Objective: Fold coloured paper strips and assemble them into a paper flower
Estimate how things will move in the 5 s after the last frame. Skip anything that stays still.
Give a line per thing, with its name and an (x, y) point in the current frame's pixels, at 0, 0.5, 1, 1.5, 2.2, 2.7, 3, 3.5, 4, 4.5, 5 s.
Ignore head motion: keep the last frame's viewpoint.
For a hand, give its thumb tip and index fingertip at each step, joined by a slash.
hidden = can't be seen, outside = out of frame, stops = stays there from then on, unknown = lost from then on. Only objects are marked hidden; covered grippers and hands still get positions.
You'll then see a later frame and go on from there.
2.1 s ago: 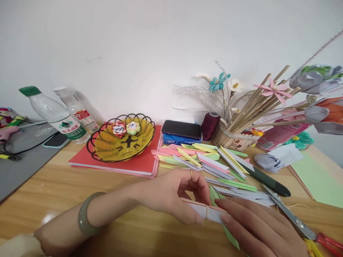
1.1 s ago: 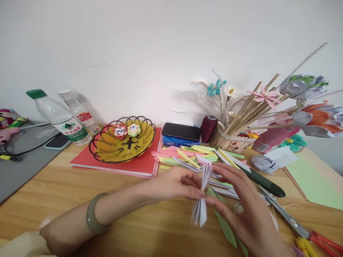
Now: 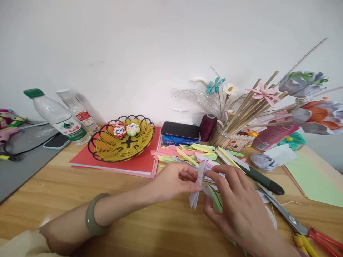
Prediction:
white folded paper flower bundle: (199, 185) (200, 187) (198, 187) (199, 188) (197, 185) (197, 182) (194, 186) (195, 186) (197, 189) (198, 191) (200, 196)
left hand: (205, 190)/(201, 182) (206, 197)/(208, 179) (203, 196)/(205, 180) (204, 197)/(205, 182) (202, 197)/(204, 179) (193, 191)/(209, 182) (198, 192)/(204, 189) (197, 190)/(202, 190) (204, 176)/(206, 186) (205, 183)/(202, 182) (206, 179)/(202, 185)
right hand: (210, 194)/(203, 174) (208, 190)/(202, 181) (213, 189)/(203, 182) (207, 190)/(200, 183) (207, 192)/(205, 175) (214, 190)/(210, 179) (211, 198)/(209, 195) (212, 196)/(206, 191) (219, 195)/(212, 194) (204, 194)/(199, 192) (216, 199)/(203, 203)

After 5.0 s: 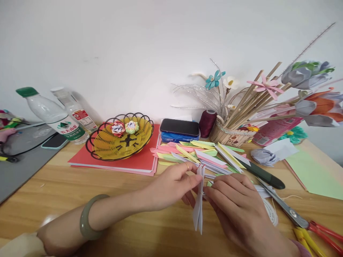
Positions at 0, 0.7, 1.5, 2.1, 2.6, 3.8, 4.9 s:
white folded paper flower bundle: (201, 193) (206, 198) (207, 189) (200, 182) (199, 179) (199, 181) (200, 183)
left hand: (207, 175)/(202, 182) (200, 165)/(196, 174) (207, 200)/(214, 183) (205, 191)/(203, 182) (204, 186)/(202, 178) (200, 193)/(203, 182) (203, 191)/(202, 185)
right hand: (217, 195)/(203, 200) (215, 194)/(218, 202) (217, 180)/(207, 167) (199, 206)/(198, 165) (202, 196)/(200, 160) (206, 186)/(196, 169) (205, 186)/(196, 175)

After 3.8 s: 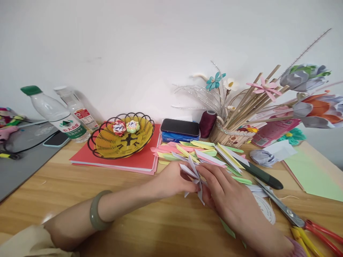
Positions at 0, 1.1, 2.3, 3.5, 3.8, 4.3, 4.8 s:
left hand: (200, 192)/(203, 181) (203, 190)/(202, 184) (205, 191)/(197, 154) (206, 183)/(206, 162) (205, 180)/(204, 162) (205, 180)/(204, 159) (199, 184)/(210, 166)
right hand: (205, 185)/(196, 168) (204, 185)/(196, 174) (207, 186)/(204, 176) (216, 191)/(201, 173) (211, 198)/(200, 181) (212, 196)/(199, 183) (216, 181)/(213, 165)

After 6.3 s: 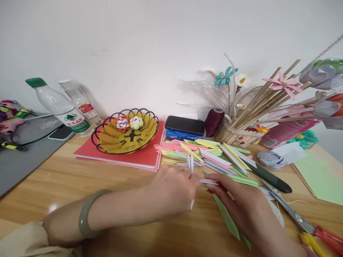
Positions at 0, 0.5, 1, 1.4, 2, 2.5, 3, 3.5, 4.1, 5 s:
white folded paper flower bundle: (195, 181) (200, 175) (203, 183) (202, 183) (206, 178) (208, 164) (210, 166) (209, 173) (208, 175) (207, 161)
left hand: (193, 185)/(196, 178) (202, 182)/(214, 164) (201, 182)/(204, 172) (196, 180)/(194, 181) (199, 174)/(208, 175) (199, 169)/(204, 160) (206, 163)/(197, 150) (211, 176)/(208, 166) (210, 179)/(209, 168) (197, 153)/(196, 151)
right hand: (213, 184)/(206, 180) (218, 184)/(211, 174) (216, 187)/(207, 186) (214, 190)/(203, 186) (213, 186)/(206, 182) (221, 177)/(221, 164) (218, 177)/(209, 170) (221, 187)/(212, 184) (220, 190)/(212, 189) (225, 173)/(219, 160)

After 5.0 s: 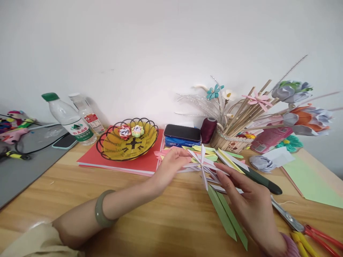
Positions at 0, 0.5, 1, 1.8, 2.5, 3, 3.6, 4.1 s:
white folded paper flower bundle: (202, 165) (200, 174) (201, 182) (202, 189) (201, 184) (202, 187) (202, 182) (201, 173)
left hand: (193, 157)/(192, 156) (196, 176)/(199, 170) (197, 182)/(196, 176) (192, 188)/(195, 190) (197, 187)/(201, 184) (199, 185)/(195, 186) (199, 182)/(199, 179) (192, 173)/(197, 168)
right hand: (218, 175)/(213, 164) (208, 180)/(209, 159) (210, 187)/(199, 179) (216, 195)/(204, 198) (206, 187)/(199, 187) (213, 193)/(204, 197) (210, 189)/(204, 189) (213, 183)/(205, 175)

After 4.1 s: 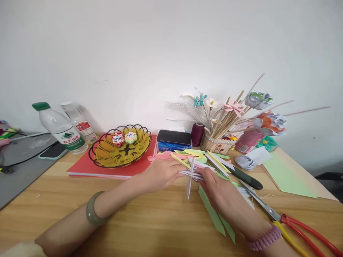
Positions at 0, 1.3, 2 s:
white folded paper flower bundle: (191, 174) (175, 182) (186, 189)
left hand: (183, 175)/(188, 170) (167, 188)/(172, 181) (181, 195)/(185, 187)
right hand: (202, 183)/(195, 176) (222, 207)/(214, 191) (204, 189)/(197, 187)

